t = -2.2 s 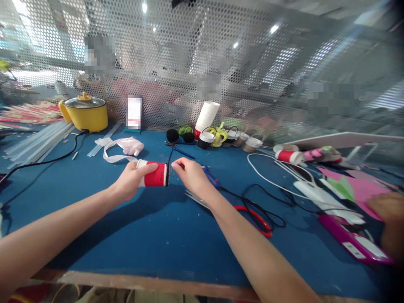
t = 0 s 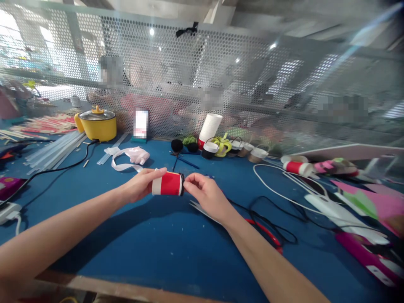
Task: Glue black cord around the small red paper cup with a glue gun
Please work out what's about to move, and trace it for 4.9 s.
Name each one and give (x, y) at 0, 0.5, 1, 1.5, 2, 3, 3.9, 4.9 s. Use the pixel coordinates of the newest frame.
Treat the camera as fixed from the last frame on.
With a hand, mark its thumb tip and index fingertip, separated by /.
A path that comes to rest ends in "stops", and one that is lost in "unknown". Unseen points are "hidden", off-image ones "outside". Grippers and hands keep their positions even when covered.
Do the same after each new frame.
small red paper cup: (168, 183) (160, 179) (164, 194) (164, 201) (161, 200) (159, 190) (156, 190) (155, 191)
black cord: (182, 179) (175, 172) (171, 189) (166, 189) (165, 190) (163, 186) stops
blue glue gun: (211, 184) (211, 184) (211, 184) (211, 184) (211, 184) (208, 167) (195, 197) (194, 202)
left hand: (169, 170)/(174, 179) (165, 174)/(165, 178) (170, 193)/(168, 197) (172, 193)/(161, 204) (168, 192)/(160, 200) (163, 183)/(161, 191) (160, 183)/(153, 193) (159, 181)/(153, 191)
right hand: (183, 182)/(183, 188) (184, 161)/(180, 169) (178, 174)/(164, 177) (171, 182)/(156, 181) (165, 183)/(156, 176) (205, 180)/(204, 177) (190, 204)/(195, 213) (193, 208)/(192, 210)

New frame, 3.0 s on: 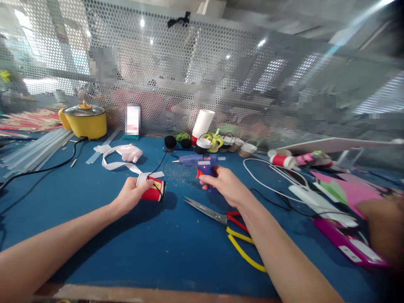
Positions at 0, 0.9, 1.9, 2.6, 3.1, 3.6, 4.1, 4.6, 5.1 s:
blue glue gun: (201, 163) (189, 193) (187, 198) (189, 197) (189, 200) (188, 198) (190, 194) stops
left hand: (156, 181)/(154, 189) (153, 180)/(146, 192) (152, 179)/(146, 189) (153, 181)/(147, 191) (152, 179)/(147, 191) (152, 180)/(146, 191) (153, 183)/(148, 194) stops
right hand: (198, 176)/(197, 173) (184, 201)/(189, 209) (187, 205)/(185, 206) (186, 202)/(189, 209) (187, 206)/(187, 209) (187, 205)/(187, 208) (188, 201)/(190, 208) (187, 199)/(192, 208) (186, 199)/(189, 205)

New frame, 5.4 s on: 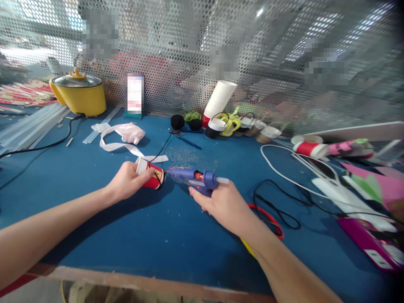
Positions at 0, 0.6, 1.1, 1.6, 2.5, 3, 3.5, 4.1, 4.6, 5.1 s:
blue glue gun: (195, 179) (194, 175) (194, 175) (194, 177) (196, 181) (197, 185) (197, 187) (196, 190) (196, 192) (197, 186)
right hand: (192, 188)/(198, 197) (191, 185)/(196, 194) (191, 185)/(196, 195) (191, 185)/(194, 194) (193, 190)/(199, 200) (194, 193)/(196, 199) (194, 194)/(197, 201) (196, 198)/(197, 203) (197, 200)/(194, 204) (195, 196)/(199, 203)

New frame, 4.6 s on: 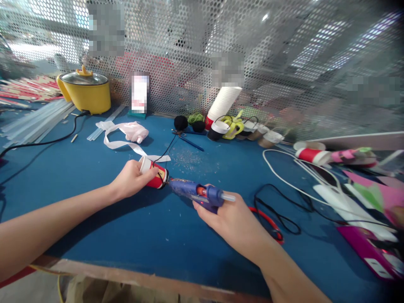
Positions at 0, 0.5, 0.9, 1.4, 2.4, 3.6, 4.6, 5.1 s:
black cord: (160, 174) (160, 175) (160, 176) (160, 176) (160, 174) (158, 171) (180, 170) (180, 170)
blue glue gun: (198, 193) (200, 187) (199, 181) (197, 177) (197, 193) hidden hidden hidden
left hand: (159, 172)/(152, 182) (159, 172)/(153, 182) (159, 172)/(144, 184) (160, 173)/(145, 184) (159, 169)/(152, 181) (159, 171)/(150, 185) (166, 175)/(165, 182) (164, 171)/(159, 180)
right hand: (199, 200)/(196, 205) (198, 196)/(201, 204) (195, 190)/(200, 198) (194, 186)/(198, 195) (197, 199)/(197, 204) (193, 149)/(195, 160) (180, 146)/(187, 155) (183, 144)/(190, 154)

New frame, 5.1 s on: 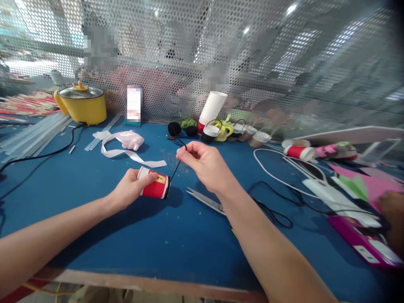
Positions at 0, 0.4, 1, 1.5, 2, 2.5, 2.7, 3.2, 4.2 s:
small red paper cup: (155, 184) (153, 184) (157, 187) (156, 187) (156, 187) (152, 179) (146, 170) (148, 172) (149, 172)
black cord: (174, 173) (173, 173) (176, 174) (175, 175) (173, 177) (169, 174) (161, 164) stops
left hand: (160, 175)/(156, 184) (158, 172)/(156, 181) (163, 183)/(158, 195) (160, 186)/(150, 203) (158, 187)/(148, 205) (154, 171)/(154, 181) (149, 157)/(148, 169) (150, 161)/(151, 172) (150, 163)/(154, 171)
right hand: (175, 149)/(183, 158) (176, 148)/(184, 158) (174, 151)/(181, 161) (171, 157)/(177, 165) (167, 163)/(175, 172) (167, 161)/(173, 170) (172, 158)/(173, 166) (162, 175)/(162, 180) (164, 176)/(163, 182)

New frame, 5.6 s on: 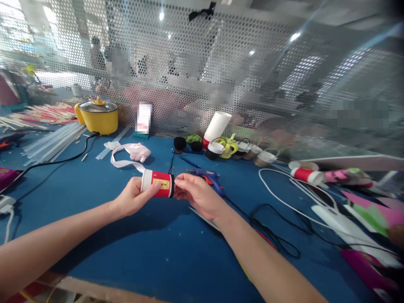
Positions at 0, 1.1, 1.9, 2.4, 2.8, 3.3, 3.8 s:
small red paper cup: (158, 184) (165, 182) (163, 193) (162, 192) stops
black cord: (172, 180) (176, 177) (167, 191) stops
blue glue gun: (208, 176) (208, 176) (199, 171) (208, 169) (200, 184) (203, 196) (200, 199)
left hand: (161, 185)/(167, 191) (172, 177)/(168, 184) (171, 184)/(166, 192) (168, 183)/(163, 193) (166, 182)/(159, 195) (166, 183)/(162, 192) (167, 184)/(159, 195)
right hand: (174, 180)/(173, 184) (189, 174)/(183, 175) (200, 170)/(197, 166) (213, 182)/(213, 177) (200, 197)/(200, 191) (195, 204)/(203, 217) (193, 207)/(195, 214)

